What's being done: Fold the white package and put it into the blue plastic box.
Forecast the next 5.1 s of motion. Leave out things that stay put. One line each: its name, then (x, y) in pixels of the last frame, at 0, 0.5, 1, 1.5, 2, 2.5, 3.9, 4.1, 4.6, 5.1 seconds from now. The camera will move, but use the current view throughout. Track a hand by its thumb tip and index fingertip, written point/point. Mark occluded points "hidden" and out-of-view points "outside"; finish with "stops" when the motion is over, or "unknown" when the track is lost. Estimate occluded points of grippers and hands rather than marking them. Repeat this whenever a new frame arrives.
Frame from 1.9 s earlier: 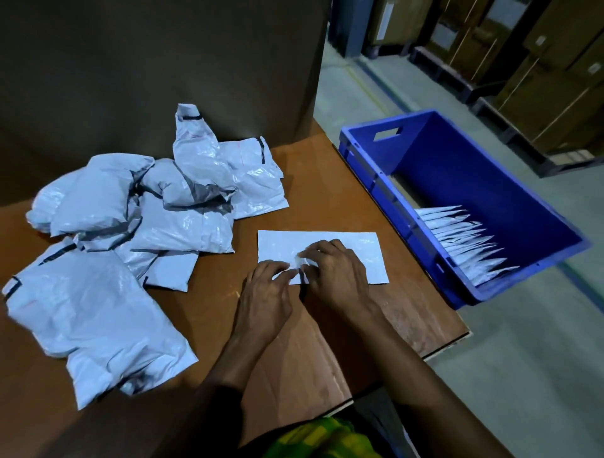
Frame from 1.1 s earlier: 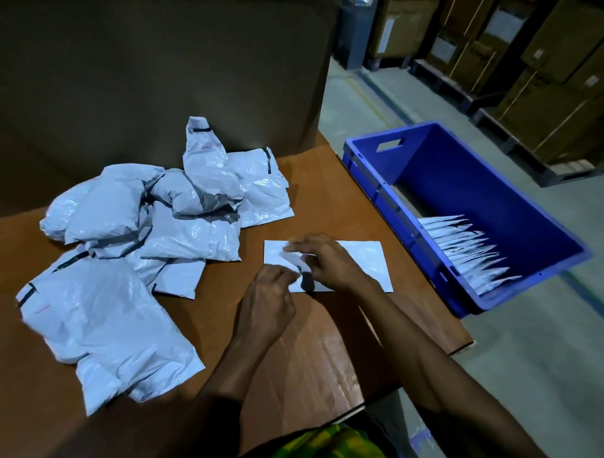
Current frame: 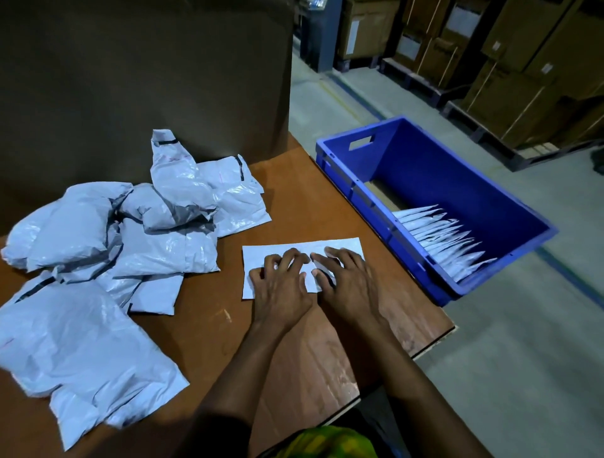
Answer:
left hand: (303, 274)/(307, 257) (299, 294)/(301, 279) (271, 235)/(275, 232) (316, 269)/(313, 253) (286, 297)/(292, 279) (267, 300)/(274, 286) (293, 279)/(284, 248) (294, 275)/(286, 251) (293, 277)/(287, 252) (274, 286)/(283, 269)
right hand: (318, 271)/(316, 255) (332, 289)/(335, 284) (341, 223)/(343, 224) (330, 265)/(328, 255) (326, 283)/(327, 274) (300, 279)/(297, 271) (306, 274)/(310, 248) (306, 273)/(311, 246) (310, 287)/(316, 248) (334, 264)/(330, 259)

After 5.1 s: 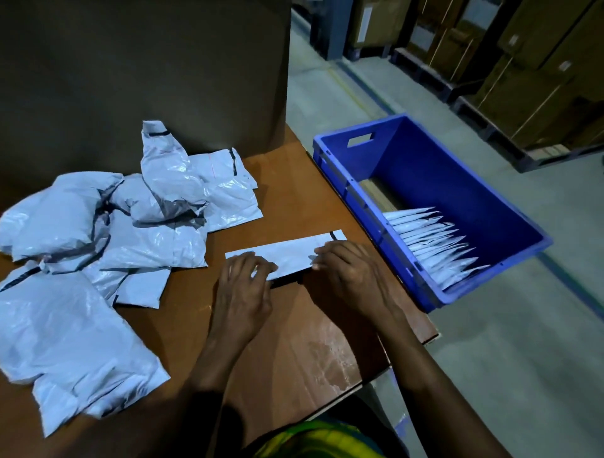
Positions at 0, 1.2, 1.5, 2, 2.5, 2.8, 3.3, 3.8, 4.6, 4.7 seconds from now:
white plastic package: (288, 256) (404, 185) (398, 206) (392, 213) (404, 202) stops
white package with barcode label: (221, 203) (221, 203) (221, 203) (221, 203) (221, 203) (221, 203) (221, 203) (219, 197) (273, 226) (286, 246)
left hand: (261, 283)/(270, 267) (377, 190)/(376, 185) (373, 209)/(371, 205) (384, 208)/(372, 223) (385, 203)/(382, 208) (399, 178)/(399, 171) (280, 235)/(288, 229) (219, 218)/(226, 207) (246, 251)/(256, 237) (270, 271)/(278, 259)
right hand: (320, 264)/(317, 259) (424, 186)/(418, 178) (425, 201)/(418, 203) (398, 198)/(401, 211) (410, 189)/(411, 196) (424, 175)/(417, 175) (300, 216)/(291, 214) (239, 201)/(254, 184) (326, 215)/(328, 206) (341, 231)/(338, 222)

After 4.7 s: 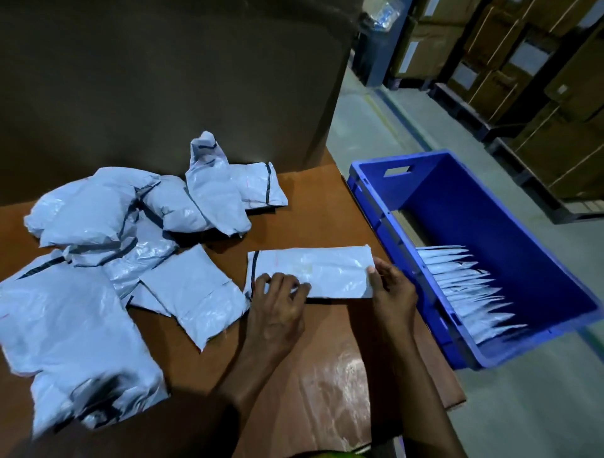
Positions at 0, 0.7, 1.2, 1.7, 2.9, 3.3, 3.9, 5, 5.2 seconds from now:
white package with barcode label: (311, 273) (314, 285) (313, 284) (311, 284) (316, 286) (327, 292) stops
left hand: (290, 298)/(300, 287) (313, 294)/(305, 261) (310, 292)/(302, 260) (311, 288)/(303, 256) (324, 331)/(335, 299) (330, 310)/(338, 284) (290, 313)/(300, 290) (262, 342)/(278, 330) (259, 340)/(277, 329)
right hand: (371, 268)/(370, 258) (328, 286)/(331, 261) (323, 287)/(332, 258) (320, 284)/(330, 255) (352, 292)/(345, 278) (363, 294)/(359, 286) (355, 280)/(357, 271) (275, 297)/(266, 271) (275, 297)/(265, 273)

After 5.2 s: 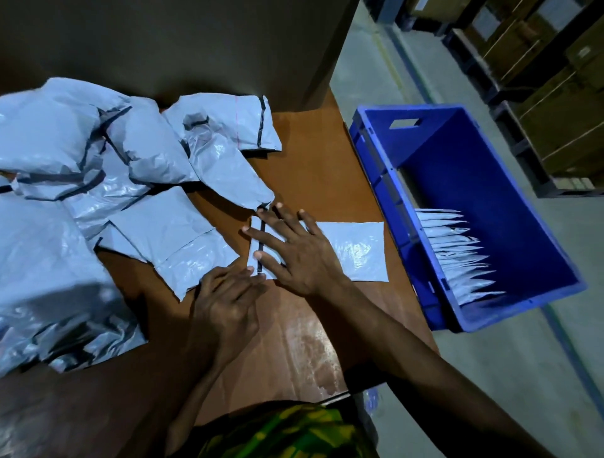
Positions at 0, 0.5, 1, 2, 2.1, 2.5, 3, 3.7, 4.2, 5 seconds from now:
white package with barcode label: (318, 250) (323, 253) (321, 252) (327, 250) (330, 233) (322, 251) stops
left hand: (242, 292)/(261, 282) (276, 262)/(287, 248) (316, 256)/(313, 218) (315, 254)/(316, 215) (307, 233)/(315, 211) (312, 282)/(305, 263) (313, 266)/(317, 252) (317, 260)/(314, 223) (307, 256)/(298, 221) (290, 276)/(294, 244)
right hand: (261, 249)/(251, 222) (317, 225)/(315, 213) (326, 252)/(340, 219) (338, 254)/(340, 204) (356, 228)/(354, 201) (343, 283)/(347, 266) (341, 261)/(336, 253) (332, 257)/(329, 230) (332, 256)/(333, 228) (342, 271)/(351, 254)

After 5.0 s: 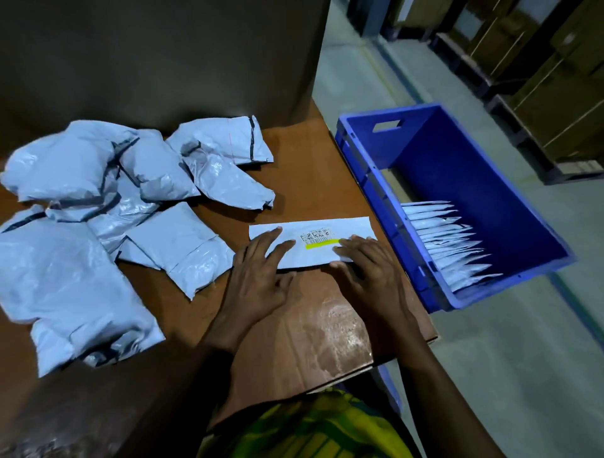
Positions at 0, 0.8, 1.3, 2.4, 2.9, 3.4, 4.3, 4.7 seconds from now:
white package with barcode label: (312, 243) (416, 163) (430, 170) (405, 201) (422, 199) stops
small white plastic package: (181, 247) (181, 247) (181, 247) (181, 247) (181, 247) (181, 247) (193, 242) (255, 246)
left hand: (287, 272)/(288, 242) (364, 176)/(374, 157) (399, 176)/(400, 169) (392, 209)/(386, 198) (403, 185)/(409, 165) (302, 208)/(308, 182) (152, 281)/(169, 242) (222, 285)/(235, 258)
right hand: (335, 262)/(341, 246) (464, 172)/(459, 161) (454, 174)/(450, 173) (419, 195)/(413, 200) (427, 182)/(421, 176) (364, 192)/(356, 181) (205, 281)/(194, 259) (283, 274)/(269, 257)

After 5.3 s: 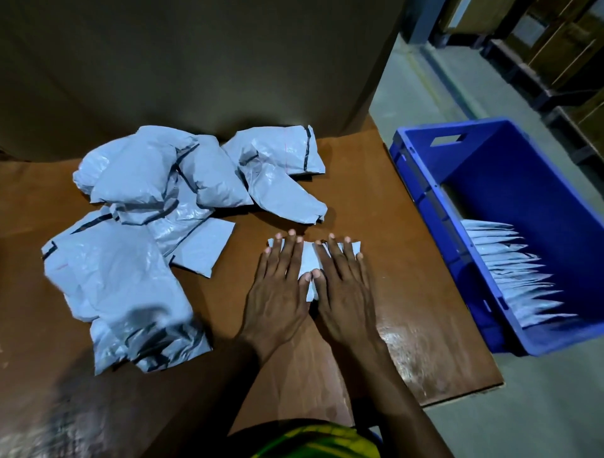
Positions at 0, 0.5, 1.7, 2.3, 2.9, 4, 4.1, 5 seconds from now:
small white plastic package: (313, 269) (312, 265) (315, 272) (321, 292) stops
left hand: (304, 273)/(296, 240) (301, 266)/(293, 233) (284, 310)/(283, 270) (284, 269)/(277, 257) (308, 304)/(303, 268) (278, 300)/(273, 268) (280, 300)/(275, 268) (317, 297)/(318, 266)
right hand: (322, 270)/(323, 242) (319, 263)/(323, 234) (330, 302)/(352, 274) (361, 273)/(366, 262) (326, 307)/(329, 273) (295, 299)/(295, 269) (293, 297)/(294, 269) (336, 291)/(340, 266)

